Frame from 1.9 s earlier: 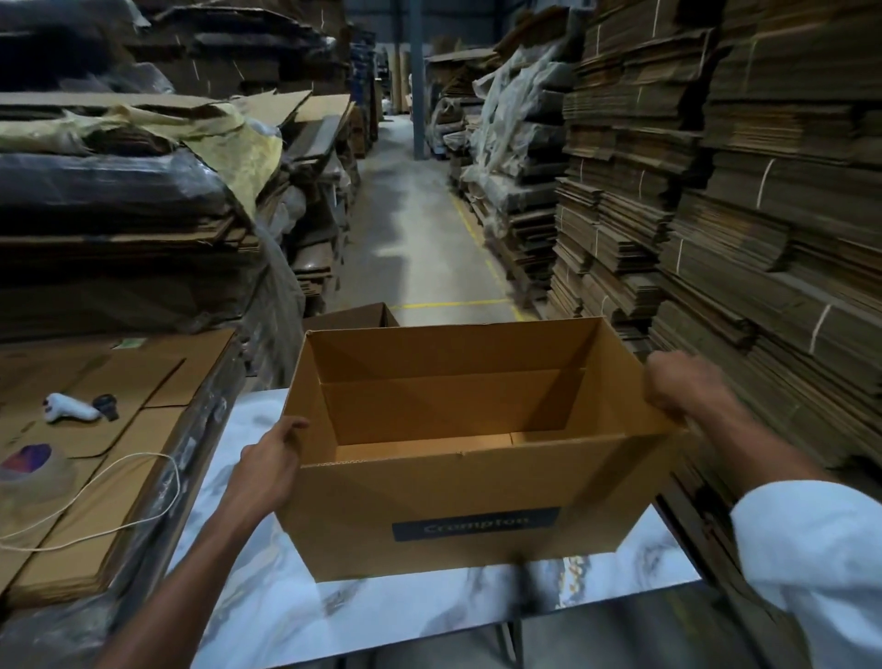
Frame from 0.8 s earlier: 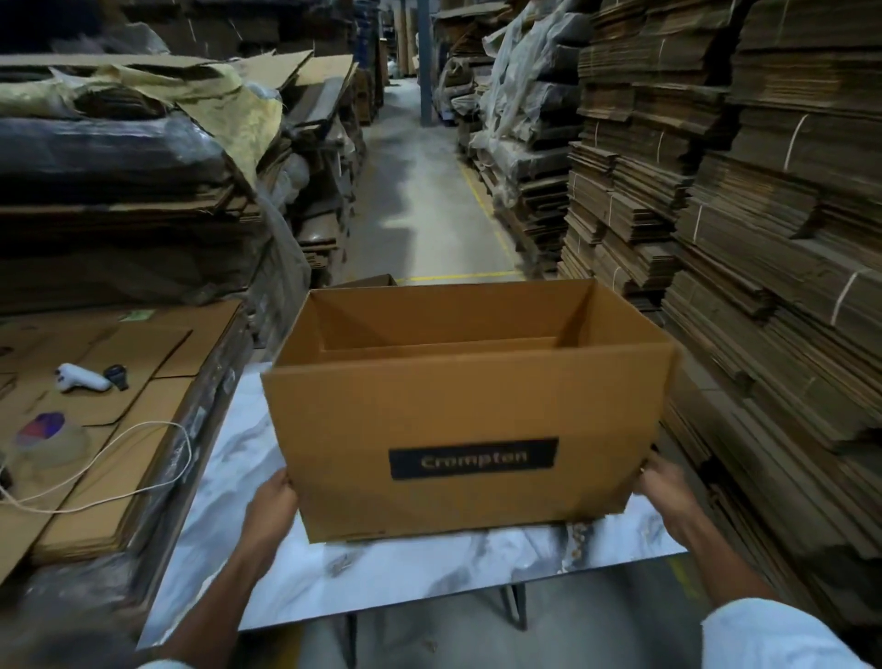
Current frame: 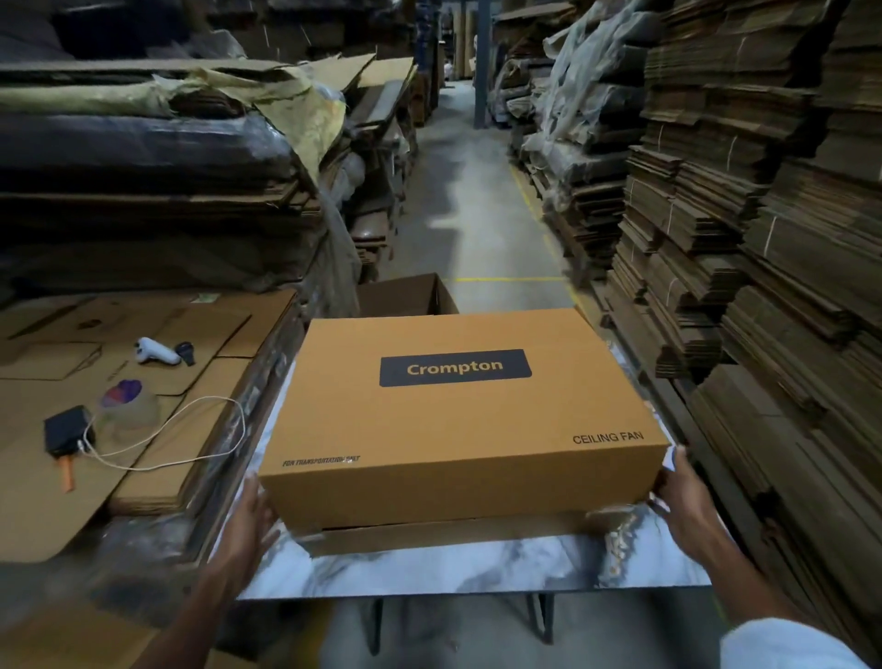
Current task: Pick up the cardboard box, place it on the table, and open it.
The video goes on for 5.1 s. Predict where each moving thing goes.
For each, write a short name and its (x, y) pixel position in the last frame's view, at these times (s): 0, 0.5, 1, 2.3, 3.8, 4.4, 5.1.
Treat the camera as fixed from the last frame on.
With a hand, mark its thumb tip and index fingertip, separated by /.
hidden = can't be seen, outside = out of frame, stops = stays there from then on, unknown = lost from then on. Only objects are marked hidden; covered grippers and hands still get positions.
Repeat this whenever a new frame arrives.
brown Crompton cardboard box: (462, 421) (458, 365) (469, 412) (477, 409) (450, 418) (447, 416) (454, 419)
left hand: (253, 470)/(276, 474) (222, 355)/(267, 375) (297, 374)/(268, 345) (304, 354)/(288, 368) (406, 383)/(408, 348) stops
right hand: (676, 443)/(639, 459) (654, 357)/(649, 351) (609, 346)/(623, 336) (476, 375)/(477, 342) (532, 352)/(533, 341) (591, 332)/(598, 342) (707, 323)/(718, 331)

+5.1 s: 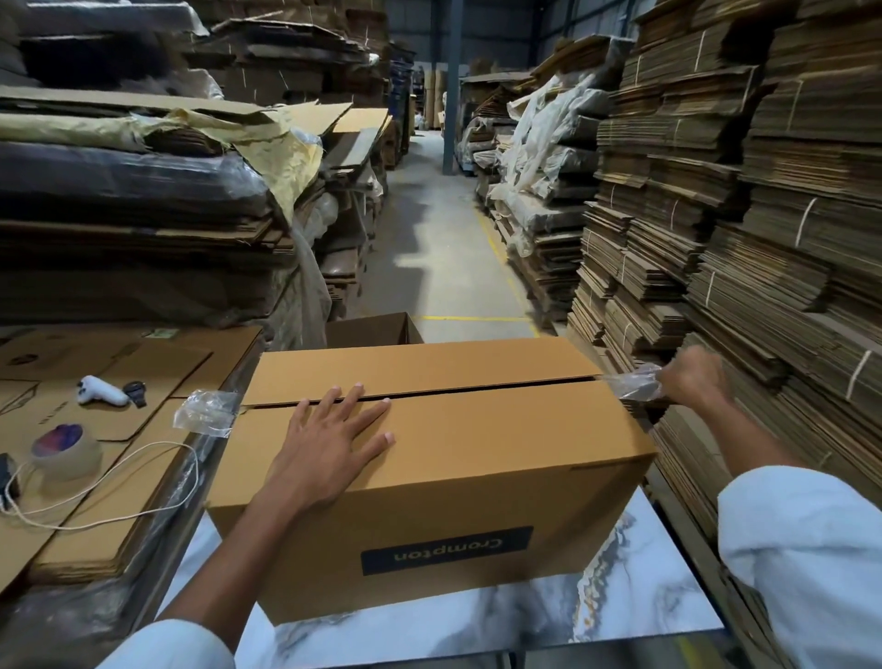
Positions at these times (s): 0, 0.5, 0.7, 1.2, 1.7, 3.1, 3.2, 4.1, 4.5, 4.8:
brown Crompton cardboard box: (430, 469) (429, 465) (437, 463) (446, 464) (438, 445) (466, 455) (488, 457) (441, 433) (459, 442) (462, 442)
left hand: (386, 432)/(385, 395) (387, 432)/(385, 394) (387, 435)/(384, 397) (316, 375)/(288, 348) (370, 437)/(342, 407) (364, 458)/(363, 502) (375, 462)/(376, 501) (367, 378)/(375, 360) (345, 398)/(328, 384) (294, 347)/(287, 347)
right hand: (663, 373)/(673, 381) (591, 351)/(583, 344) (435, 409)/(447, 380) (425, 516)/(422, 413) (524, 397)/(504, 382) (589, 407)/(597, 364) (466, 414)/(473, 376) (490, 403)/(486, 372) (442, 418)/(460, 396) (462, 416)/(482, 395)

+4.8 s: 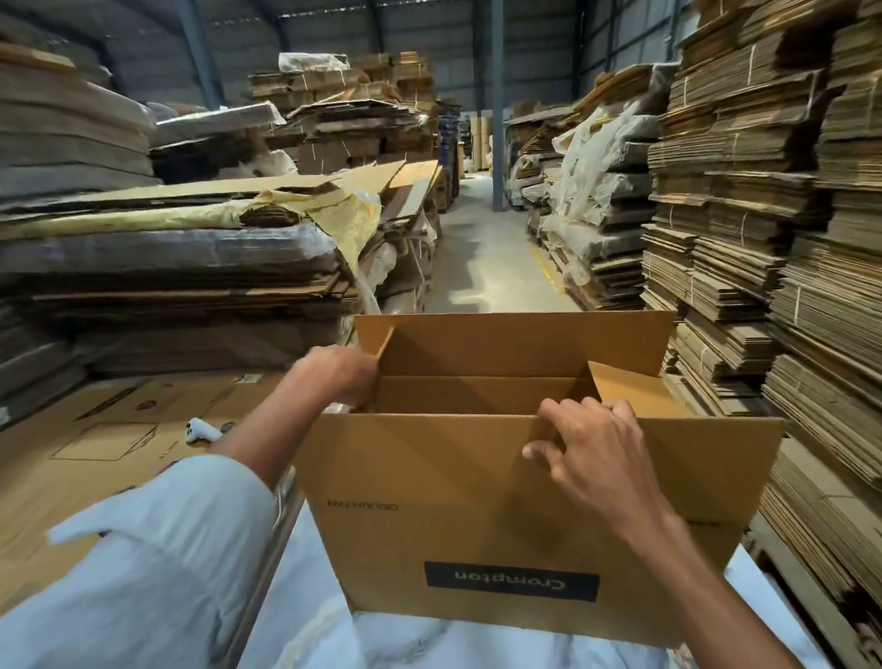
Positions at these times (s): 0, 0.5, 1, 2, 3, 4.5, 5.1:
brown Crompton cardboard box: (524, 476) (504, 471) (496, 464) (496, 463) (513, 490) (458, 462) (446, 494)
left hand: (366, 388)/(360, 389) (296, 391)/(322, 365) (295, 392)/(317, 369) (329, 444)/(314, 413) (451, 592)/(464, 527) (441, 504)/(433, 481) (390, 552)/(394, 547)
right hand: (522, 450)/(541, 430) (557, 409)/(571, 424) (675, 381)/(683, 386) (702, 450)/(731, 417) (561, 395)/(578, 392) (566, 539)/(548, 537) (532, 535)/(532, 524)

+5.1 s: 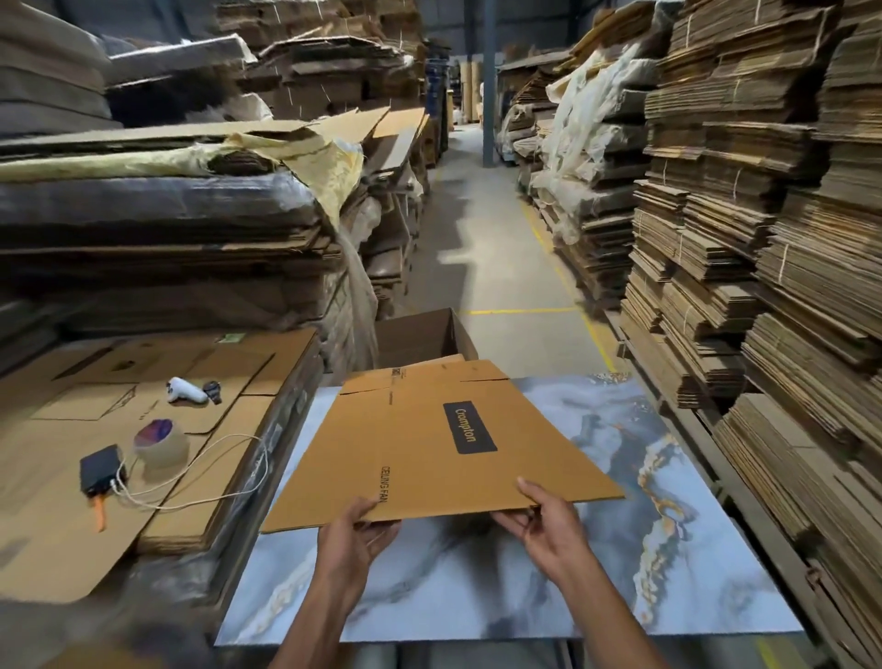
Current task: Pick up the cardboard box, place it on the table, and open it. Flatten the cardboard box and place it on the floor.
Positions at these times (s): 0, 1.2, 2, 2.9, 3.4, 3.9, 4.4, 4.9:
brown Crompton cardboard box: (430, 448) outside hidden outside outside stops
right hand: (512, 485)/(513, 474) outside unknown

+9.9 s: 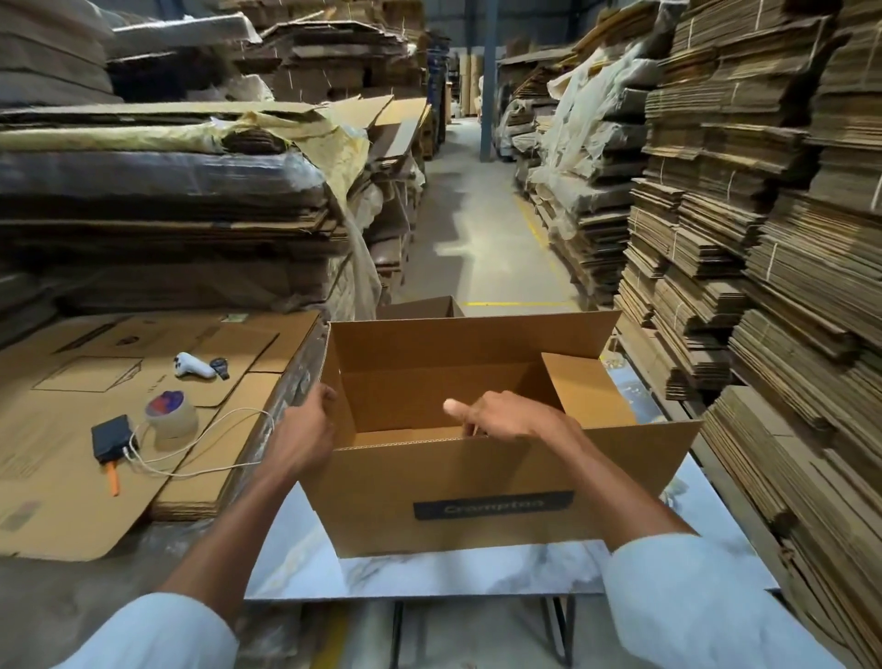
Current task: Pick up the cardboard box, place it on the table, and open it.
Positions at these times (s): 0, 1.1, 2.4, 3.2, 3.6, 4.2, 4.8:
brown Crompton cardboard box: (489, 439) (481, 436) (477, 460) (477, 413) (490, 450) (509, 443) (507, 441)
left hand: (321, 412)/(335, 392) (324, 374)/(324, 363) (284, 450)/(312, 471) (251, 364)/(292, 378) (342, 410)/(310, 383) (351, 375)/(343, 380) (274, 412)/(286, 404)
right hand: (444, 410)/(469, 443) (694, 382)/(672, 390) (656, 434)/(641, 460) (652, 378)/(645, 378) (622, 381)/(624, 368) (463, 393)/(466, 366) (465, 391)/(468, 365)

